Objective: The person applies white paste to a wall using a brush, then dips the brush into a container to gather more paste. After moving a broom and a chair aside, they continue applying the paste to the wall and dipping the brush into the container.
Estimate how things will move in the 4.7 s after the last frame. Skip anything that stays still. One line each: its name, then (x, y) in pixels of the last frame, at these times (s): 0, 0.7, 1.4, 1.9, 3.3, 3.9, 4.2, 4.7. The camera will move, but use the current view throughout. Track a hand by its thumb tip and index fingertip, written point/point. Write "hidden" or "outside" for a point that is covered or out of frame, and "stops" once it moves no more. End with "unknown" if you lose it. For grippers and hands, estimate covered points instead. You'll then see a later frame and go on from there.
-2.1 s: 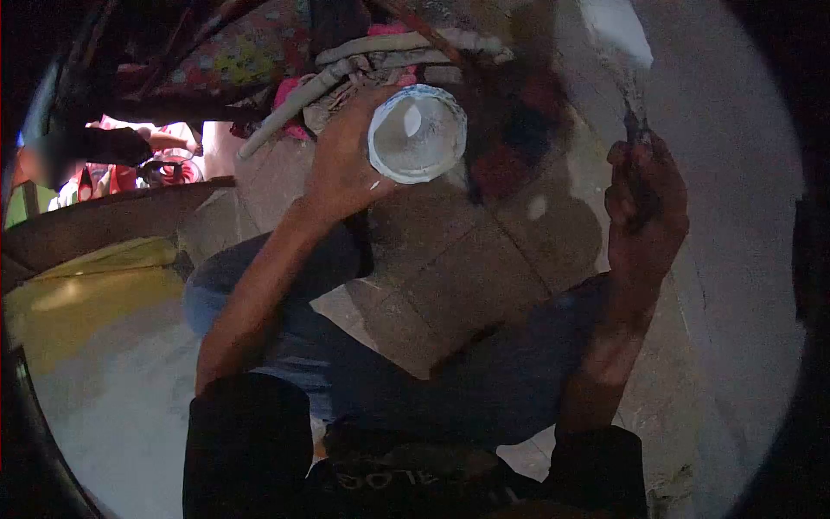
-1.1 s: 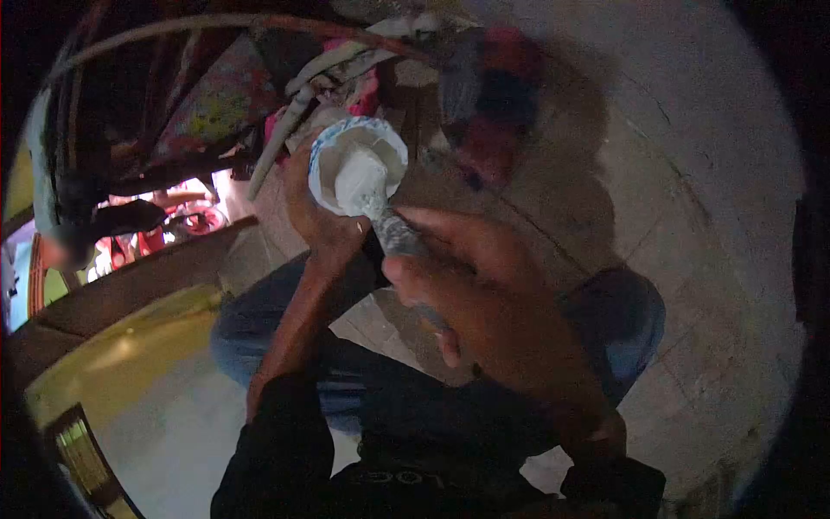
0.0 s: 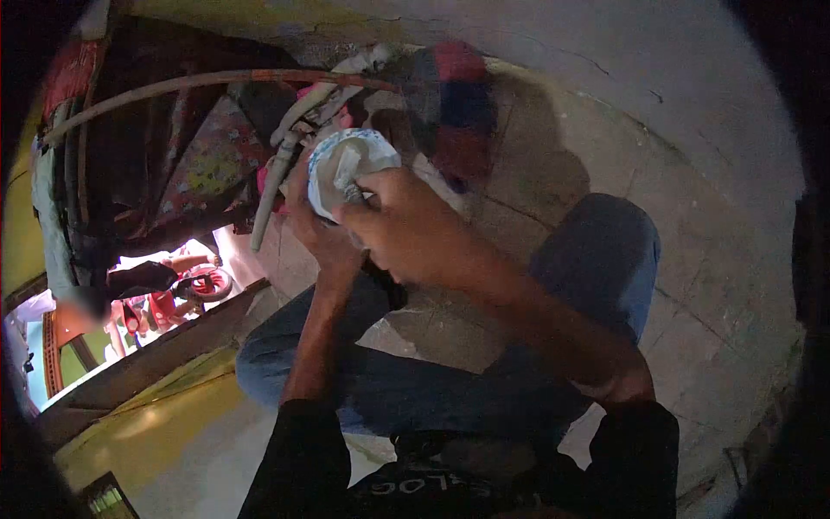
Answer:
white paste container: (350, 171) (348, 174) (303, 167) (290, 145) (298, 98) (341, 85) stops
paste-covered paintbrush: (350, 184) (357, 198) (387, 179) (389, 108) (446, 100) (499, 87) (407, 53) outside
left hand: (364, 181)/(302, 150) (368, 183)/(305, 155) (339, 173)/(275, 149) (325, 153)/(264, 132) (332, 122)/(270, 84) (368, 107)/(311, 66) (371, 112)/(318, 65) (377, 115)/(316, 65)
right hand: (343, 207)/(357, 215) (357, 229)/(377, 222) (438, 201)/(439, 177) (447, 162)/(446, 156) (443, 148)/(447, 153) (490, 136)/(485, 145) (397, 146)/(422, 151) (404, 103)/(457, 86)

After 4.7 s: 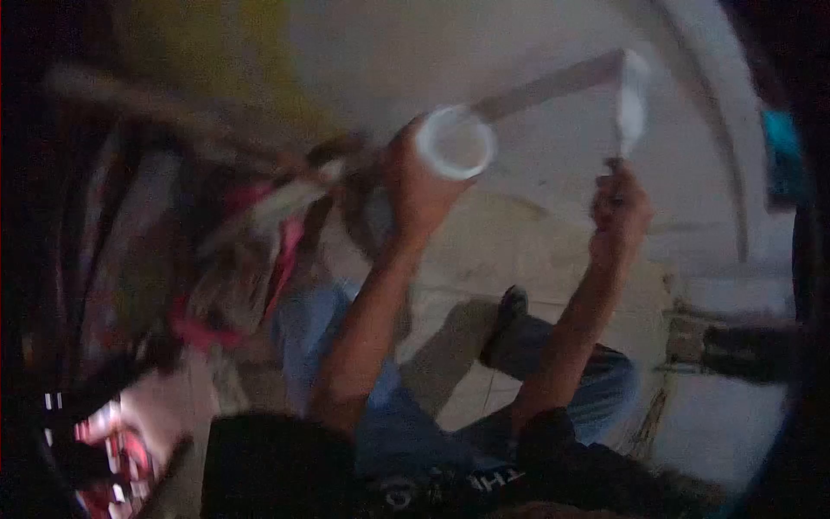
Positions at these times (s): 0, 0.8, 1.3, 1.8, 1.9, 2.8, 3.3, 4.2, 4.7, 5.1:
white paste container: (454, 143) (504, 153) (490, 155) (475, 163) (480, 159) (480, 158) (487, 158) (487, 156) (489, 158) (494, 160)
paste-covered paintbrush: (628, 126) (580, 128) (602, 137) (581, 142) (536, 173) (541, 185) (596, 137) (528, 182) (537, 190) (672, 186)
left hand: (472, 170)/(433, 116) (513, 171)/(467, 134) (507, 170)/(461, 131) (486, 190)/(458, 136) (492, 187)/(465, 132) (493, 186)/(464, 133) (504, 184)/(469, 133) (502, 182)/(467, 132) (503, 182)/(469, 129) (511, 184)/(476, 133)
right hand: (625, 162)/(609, 158) (578, 184)/(570, 169) (592, 188)/(593, 178) (572, 176)/(562, 178) (533, 200)/(524, 204) (539, 201)/(530, 205) (588, 169)/(576, 168) (524, 203)/(515, 204) (539, 205)/(530, 212) (663, 219)/(648, 210)

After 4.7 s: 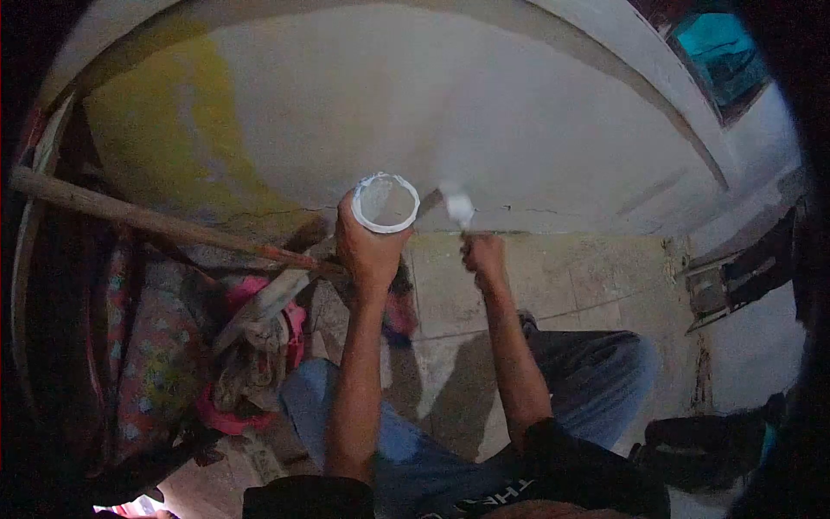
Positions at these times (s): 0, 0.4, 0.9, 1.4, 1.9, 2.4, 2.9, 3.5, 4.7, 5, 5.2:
paste-covered paintbrush: (460, 214) (560, 146) (497, 181) (438, 228) (519, 141) (433, 249) (504, 154) (488, 156) (477, 229) (553, 112) (526, 169)
right hand: (467, 228)/(461, 237) (563, 183)/(548, 183) (505, 206)/(495, 212) (442, 242)/(437, 247) (522, 182)/(507, 184) (437, 255)/(432, 260) (504, 194)/(488, 194) (493, 189)/(480, 195) (484, 249)/(477, 254) (562, 145)/(547, 147) (535, 201)/(525, 204)

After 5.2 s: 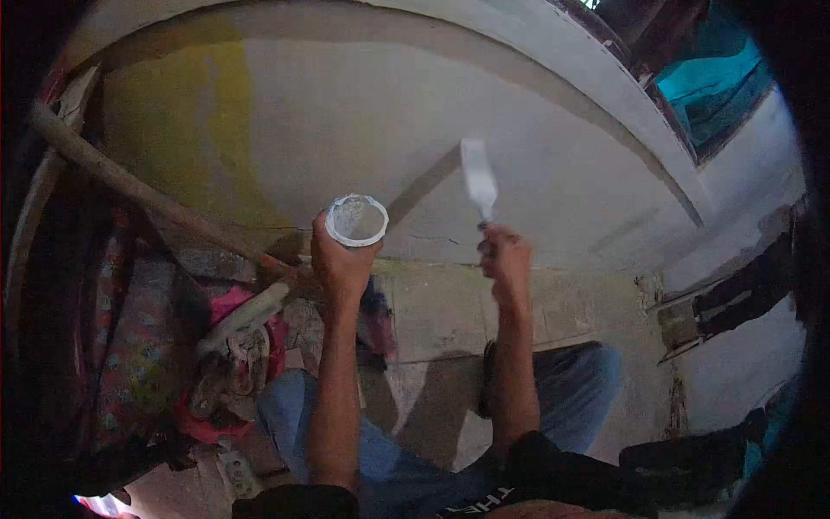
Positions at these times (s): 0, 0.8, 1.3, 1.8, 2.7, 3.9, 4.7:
white paste container: (355, 222) (354, 222) (354, 223) (353, 224) (353, 226) (388, 243) (382, 243)
paste-covered paintbrush: (482, 193) (520, 138) (496, 176) (478, 176) (472, 187) (490, 195) (530, 176)
left hand: (377, 234)/(333, 206) (377, 238)/(331, 210) (378, 238)/(334, 209) (374, 238)/(331, 207) (375, 244)/(336, 207) (412, 254)/(377, 221) (403, 252)/(371, 223)
right hand: (491, 222)/(481, 226) (534, 172)/(519, 174) (502, 213)/(489, 220) (482, 215)/(471, 220) (477, 216)/(468, 220) (494, 217)/(484, 222) (522, 205)/(509, 212)

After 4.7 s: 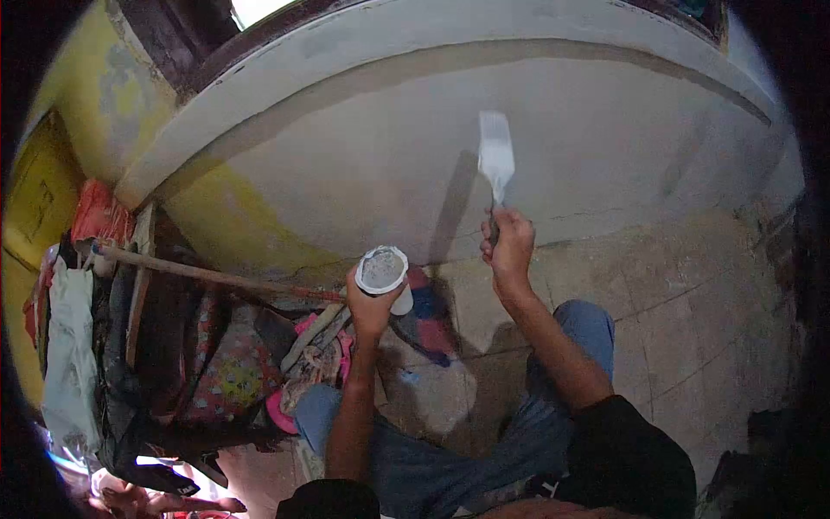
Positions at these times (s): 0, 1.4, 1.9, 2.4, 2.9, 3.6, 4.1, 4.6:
paste-covered paintbrush: (497, 169) (478, 116) (469, 185) (461, 196) (423, 179) (414, 225) (402, 239) (401, 221)
right hand: (497, 204)/(486, 217) (480, 152)/(469, 159) (465, 207)/(455, 217) (463, 206)/(455, 211) (436, 197)/(430, 213) (423, 237)/(420, 251) (414, 252)/(419, 263) (418, 239)/(428, 247)

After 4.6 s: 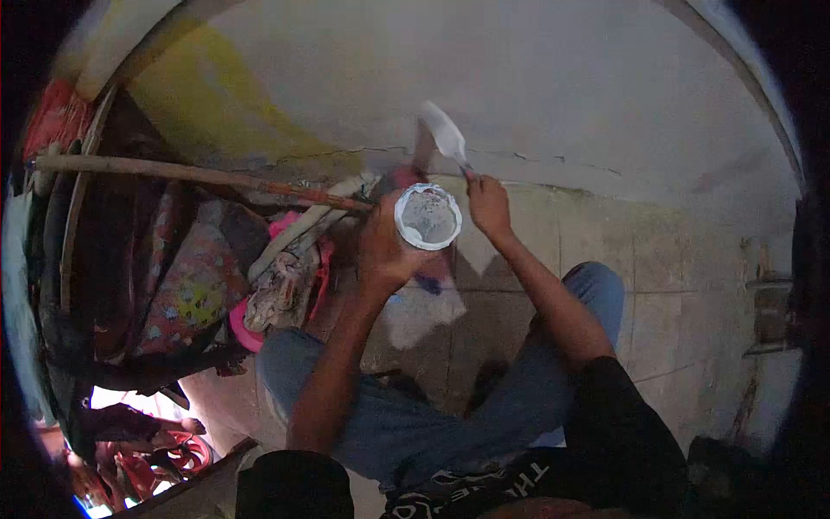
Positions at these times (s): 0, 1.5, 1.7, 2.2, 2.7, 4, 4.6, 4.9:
white paste container: (427, 217) (426, 218) (426, 219) (427, 219) (426, 219) (386, 195) (378, 187) (380, 186)
paste-covered paintbrush: (451, 143) (457, 147) (433, 139) (478, 162) (472, 168) (447, 178) (456, 196) (449, 129)
left hand: (442, 244)/(414, 192) (441, 242)/(412, 194) (442, 242)/(411, 191) (440, 245)/(411, 194) (437, 246)/(408, 190) (399, 224)/(369, 173) (392, 212)/(358, 171) (400, 210)/(365, 173)
right hand: (468, 172)/(473, 185) (478, 162)/(493, 172) (463, 158)/(480, 169) (493, 179)/(506, 179) (481, 185)/(493, 198) (454, 185)/(454, 204) (463, 206)/(465, 219) (464, 170)/(463, 188)

